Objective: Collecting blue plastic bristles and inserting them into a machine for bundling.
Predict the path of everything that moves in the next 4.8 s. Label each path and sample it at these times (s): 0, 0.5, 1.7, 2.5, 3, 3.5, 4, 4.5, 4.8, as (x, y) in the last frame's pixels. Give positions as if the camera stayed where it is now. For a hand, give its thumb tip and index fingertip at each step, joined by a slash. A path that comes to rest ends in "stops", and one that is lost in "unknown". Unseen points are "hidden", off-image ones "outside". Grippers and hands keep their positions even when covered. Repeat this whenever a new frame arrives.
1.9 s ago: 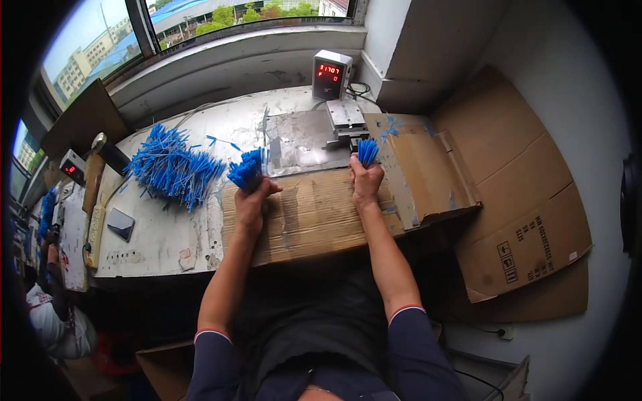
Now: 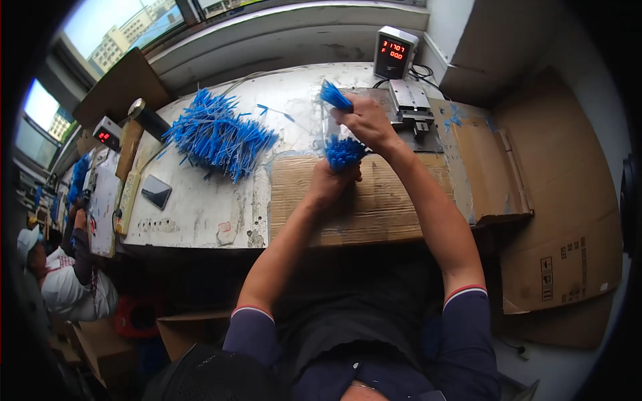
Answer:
thick bundle of blue bristles: (344, 155) (343, 160) (333, 151) (330, 132) (338, 128) (336, 124) (344, 128) stops
slim bundle of blue bristles: (339, 99) (336, 93) (375, 99) (366, 151) (379, 151) (409, 147) (429, 143) (429, 136) (429, 136)
left hand: (361, 166)/(361, 166) (353, 168)/(354, 170) (353, 164)/(355, 161) (354, 147)/(352, 138) (363, 141)/(357, 135) (361, 132)/(356, 130) (368, 134)/(364, 133) stops
right hand: (336, 113)/(342, 112) (330, 111)/(333, 114) (360, 108)/(358, 116) (360, 162)/(356, 166) (370, 157)/(367, 159) (395, 153)/(398, 156) (415, 152)/(417, 150) (419, 143)/(421, 147) (420, 144)/(422, 146)

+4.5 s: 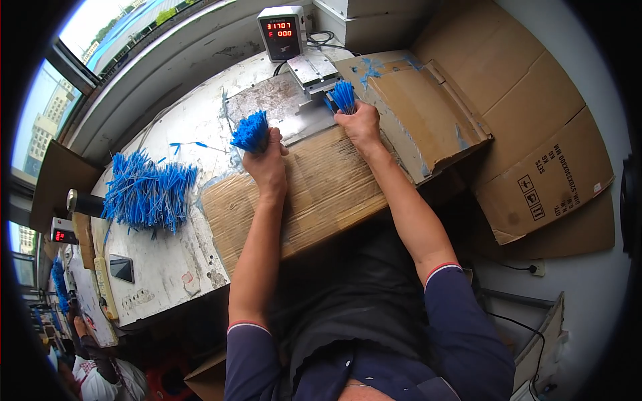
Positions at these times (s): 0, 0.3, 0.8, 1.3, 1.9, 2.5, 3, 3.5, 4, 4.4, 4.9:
thick bundle of blue bristles: (252, 134) (254, 135) (296, 111) (300, 111) (268, 112) (279, 111) (300, 114) (291, 113) (294, 120) (296, 121) (276, 132)
slim bundle of blue bristles: (345, 100) (345, 100) (353, 104) (350, 107) (345, 94) (348, 95) (351, 100) (357, 99) (354, 97) (351, 95) (327, 91)
left hand: (276, 131)/(273, 130) (275, 132)/(273, 131) (296, 118)/(297, 114) (294, 121)/(294, 118) (281, 110)/(275, 115) (289, 111)/(282, 111) (291, 126)/(292, 124) (289, 125)/(288, 123) (299, 128)/(297, 119) (299, 130)/(300, 123) (285, 147)/(280, 147)
right hand: (337, 112)/(341, 115) (337, 113)/(342, 114) (341, 114)/(343, 111) (336, 118)/(341, 116) (332, 111)/(337, 109) (328, 105)/(334, 105) (339, 105)/(341, 106) (342, 103)/(346, 104) (338, 103)/(341, 101) (334, 100)/(336, 102) (312, 107)/(320, 108)

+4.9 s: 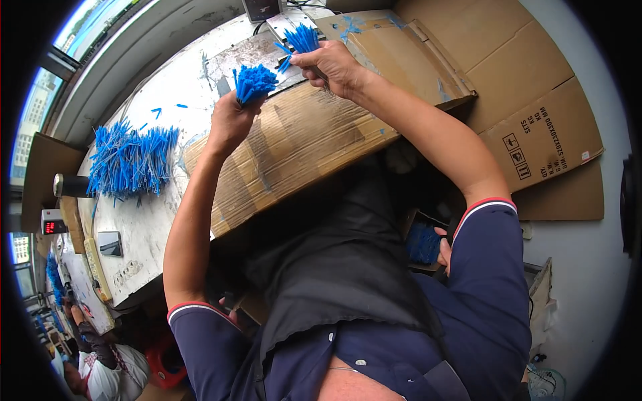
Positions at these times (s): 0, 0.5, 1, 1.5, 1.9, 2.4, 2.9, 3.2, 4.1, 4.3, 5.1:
thick bundle of blue bristles: (254, 86) (246, 90) (254, 101) (255, 110) (267, 110) (260, 111) (265, 111) (262, 111) (259, 112) (261, 110) (239, 96)
slim bundle of blue bristles: (304, 43) (295, 39) (295, 50) (295, 60) (304, 65) (316, 61) (313, 70) (311, 68) (318, 72) (309, 68) (305, 82)
left hand: (263, 99)/(259, 100) (260, 103)/(259, 107) (267, 114)/(266, 116) (269, 121)/(267, 128) (286, 123)/(285, 126) (283, 122)/(283, 121) (281, 120)/(284, 122) (279, 121)/(283, 123) (278, 120)/(279, 125) (279, 121)/(279, 125) (266, 98)/(266, 101)
right hand: (289, 59)/(297, 59) (279, 57)/(290, 57) (282, 68)/(287, 67) (283, 80)/(287, 77) (289, 83)/(294, 82) (302, 72)/(301, 77) (297, 80)/(303, 82) (295, 79)/(300, 81) (303, 78)/(304, 84) (295, 79)/(302, 79) (296, 94)/(292, 97)

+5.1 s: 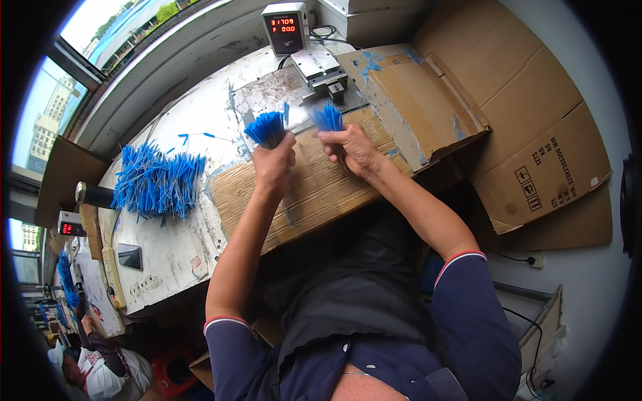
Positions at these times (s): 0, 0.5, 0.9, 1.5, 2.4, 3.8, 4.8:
thick bundle of blue bristles: (267, 131) (260, 126) (282, 119) (265, 114) (287, 106) (292, 95) (264, 102)
slim bundle of blue bristles: (329, 121) (341, 121) (334, 124) (340, 91) (347, 91) (337, 106) (350, 92)
left hand: (292, 135)/(292, 137) (287, 126)/(285, 131) (306, 125)/(304, 129) (283, 115)/(283, 123) (292, 109)/(292, 104) (313, 102)/(311, 103) (286, 103)/(284, 104)
right hand: (320, 134)/(317, 135) (326, 131)/(329, 133) (325, 140)/(326, 138) (333, 103)/(337, 101) (335, 101)/(338, 101) (322, 121)/(324, 117) (335, 106)/(344, 100)

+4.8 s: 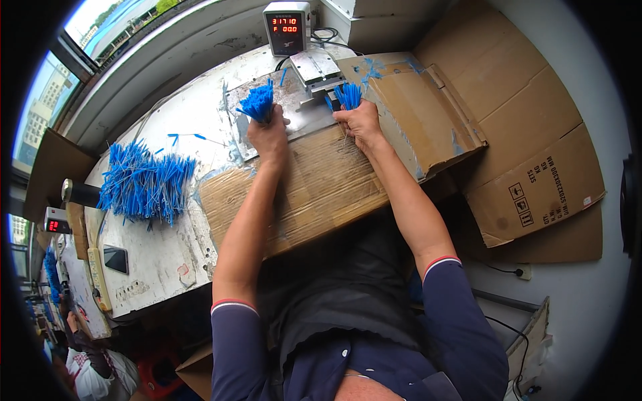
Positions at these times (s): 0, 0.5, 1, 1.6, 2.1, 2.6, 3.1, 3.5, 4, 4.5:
thick bundle of blue bristles: (259, 105) (273, 105) (305, 103) (285, 100) (280, 102) (286, 103) (309, 106) (308, 105) (283, 100) (311, 108)
left hand: (281, 107)/(279, 108) (285, 107)/(280, 103) (303, 112)/(305, 103) (288, 111)/(287, 108) (287, 105)/(283, 99) (289, 107)/(288, 104) (300, 117)/(299, 113) (294, 114)/(293, 114) (286, 108)/(284, 104) (299, 118)/(299, 114)

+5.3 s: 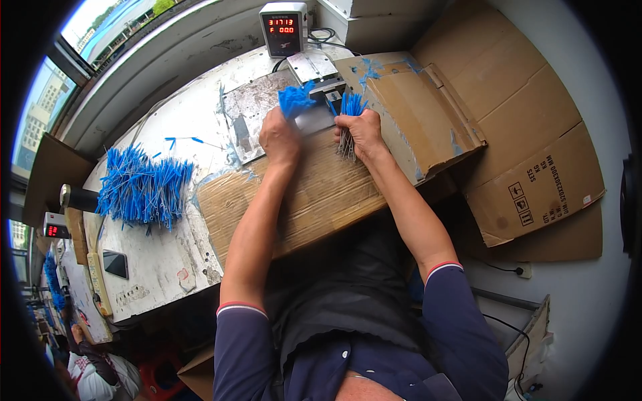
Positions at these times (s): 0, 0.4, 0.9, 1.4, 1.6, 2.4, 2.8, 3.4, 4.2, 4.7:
thick bundle of blue bristles: (294, 102) (289, 101) (291, 103) (308, 106) (310, 106) (281, 103) (307, 106) (306, 105) (294, 103) (308, 107)
right hand: (336, 117)/(340, 117) (332, 113)/(336, 111) (332, 105)/(338, 107) (336, 113)/(340, 113) (337, 117)/(340, 115) (331, 110)/(335, 109) (335, 111)/(336, 111) (335, 119)/(341, 116) (329, 107)/(335, 106) (337, 112)/(339, 112)

